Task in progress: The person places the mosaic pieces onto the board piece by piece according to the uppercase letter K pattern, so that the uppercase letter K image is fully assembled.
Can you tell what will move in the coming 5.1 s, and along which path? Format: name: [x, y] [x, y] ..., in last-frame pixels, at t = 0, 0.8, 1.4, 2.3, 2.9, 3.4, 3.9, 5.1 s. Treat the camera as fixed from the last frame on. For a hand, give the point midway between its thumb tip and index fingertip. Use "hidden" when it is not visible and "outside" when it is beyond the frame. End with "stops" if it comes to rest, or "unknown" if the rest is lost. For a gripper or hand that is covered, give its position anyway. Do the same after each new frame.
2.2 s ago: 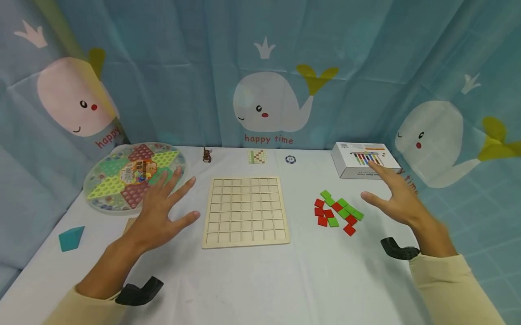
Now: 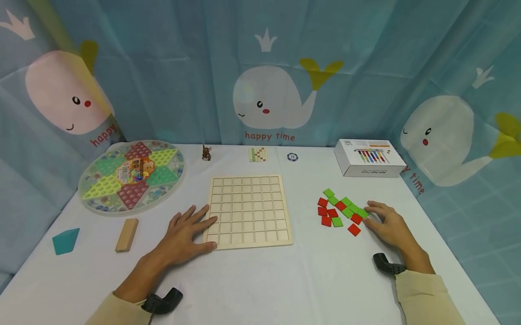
green square mosaic tile: [362, 213] [364, 193] [322, 176] [265, 171] [238, 174] [230, 179] stops
right hand: [362, 216] [364, 194] [321, 178] [261, 171] [234, 174] [225, 178] [221, 180] [260, 174]

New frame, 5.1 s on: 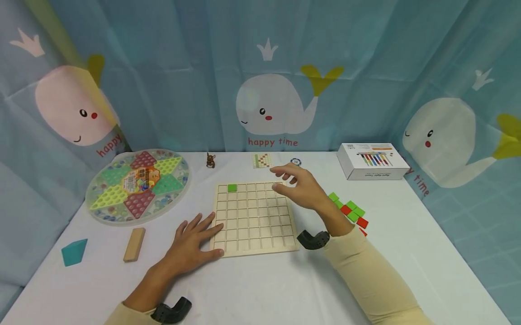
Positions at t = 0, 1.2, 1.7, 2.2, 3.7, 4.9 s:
green square mosaic tile: [343, 226] [343, 226] [343, 226] [344, 226] [320, 186] [238, 185]
right hand: [266, 179] [341, 208] [344, 223] [343, 229] [320, 188] [235, 188]

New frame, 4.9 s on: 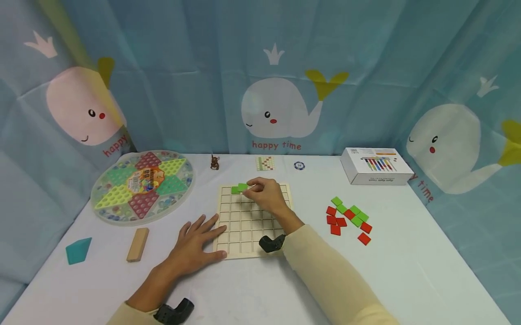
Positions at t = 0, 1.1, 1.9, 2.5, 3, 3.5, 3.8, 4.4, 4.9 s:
green square mosaic tile: [243, 187] [236, 198] stops
green square mosaic tile: [336, 201] [336, 201] [336, 201] [336, 201] [336, 201] [336, 201] [337, 202] [334, 198] [338, 191]
right hand: [239, 190] [232, 198] [256, 187] [297, 196] [337, 195] [337, 194] [333, 200] [332, 200] [336, 192]

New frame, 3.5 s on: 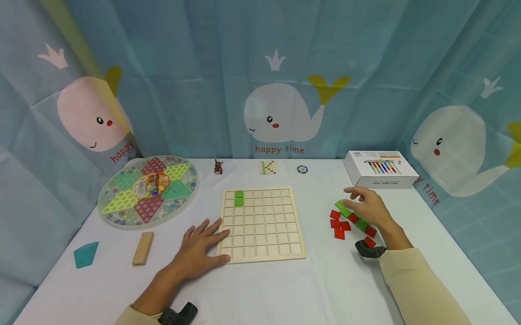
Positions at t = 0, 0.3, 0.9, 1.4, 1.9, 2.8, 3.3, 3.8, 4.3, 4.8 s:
green square mosaic tile: [340, 205] [340, 205] [338, 201] [341, 194] [332, 188] [292, 187] [269, 191] [252, 197] [243, 204] [240, 209]
right hand: [340, 197] [337, 203] [336, 203] [339, 195] [331, 190] [291, 189] [266, 193] [249, 199] [239, 206] [235, 210]

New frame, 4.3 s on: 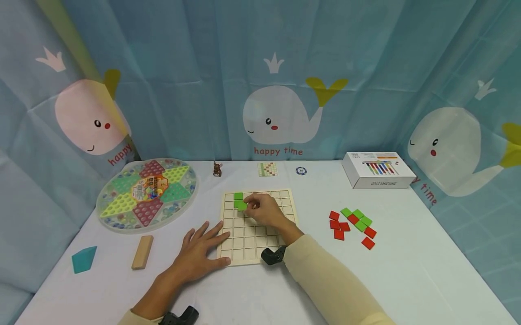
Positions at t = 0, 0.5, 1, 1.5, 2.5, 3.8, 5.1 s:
green square mosaic tile: [346, 212] [346, 212] [346, 212] [346, 212] [346, 212] [346, 212] [352, 199]
right hand: [239, 208] [235, 212] [233, 213] [241, 205] [302, 198] [348, 201] [350, 200]

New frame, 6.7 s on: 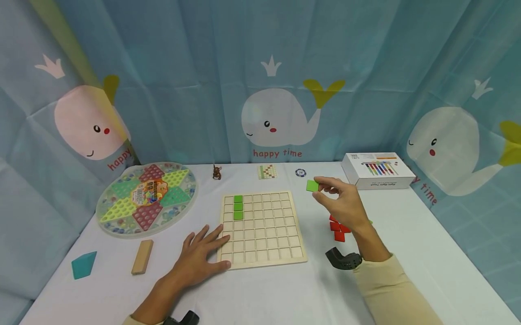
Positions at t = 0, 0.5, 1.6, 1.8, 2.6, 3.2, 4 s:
green square mosaic tile: [313, 186] [286, 191] [243, 215] [240, 219] [238, 224] stops
right hand: [311, 188] [283, 193] [238, 218] [235, 221] [232, 225] [241, 213] [302, 200]

